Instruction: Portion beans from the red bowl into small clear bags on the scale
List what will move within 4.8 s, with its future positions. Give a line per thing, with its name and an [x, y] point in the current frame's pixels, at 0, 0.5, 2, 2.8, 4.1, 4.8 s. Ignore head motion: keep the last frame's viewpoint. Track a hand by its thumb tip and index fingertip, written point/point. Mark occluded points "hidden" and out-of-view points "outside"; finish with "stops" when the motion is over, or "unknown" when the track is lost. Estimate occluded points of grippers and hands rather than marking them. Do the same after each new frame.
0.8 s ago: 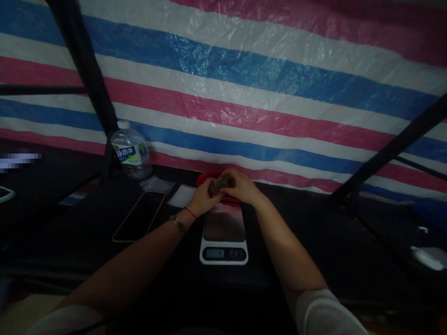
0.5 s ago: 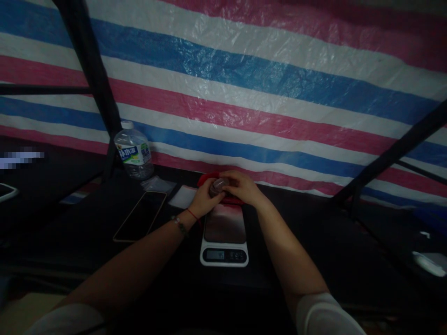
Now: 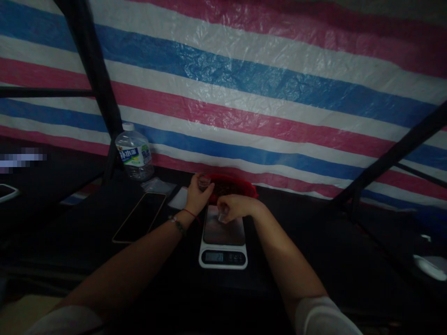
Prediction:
small clear bag of beans: [203, 183] [212, 189] [222, 193] [222, 192] [222, 192] [274, 218]
left hand: [212, 185]/[205, 174] [220, 195]/[214, 176] [222, 192]/[221, 188] [215, 185]/[212, 187] [217, 185]/[218, 186] [198, 188]/[188, 190]
right hand: [227, 223]/[221, 211] [218, 194]/[214, 192] [225, 185]/[224, 186] [226, 184]/[227, 186] [225, 183]/[225, 185] [277, 205]/[277, 205]

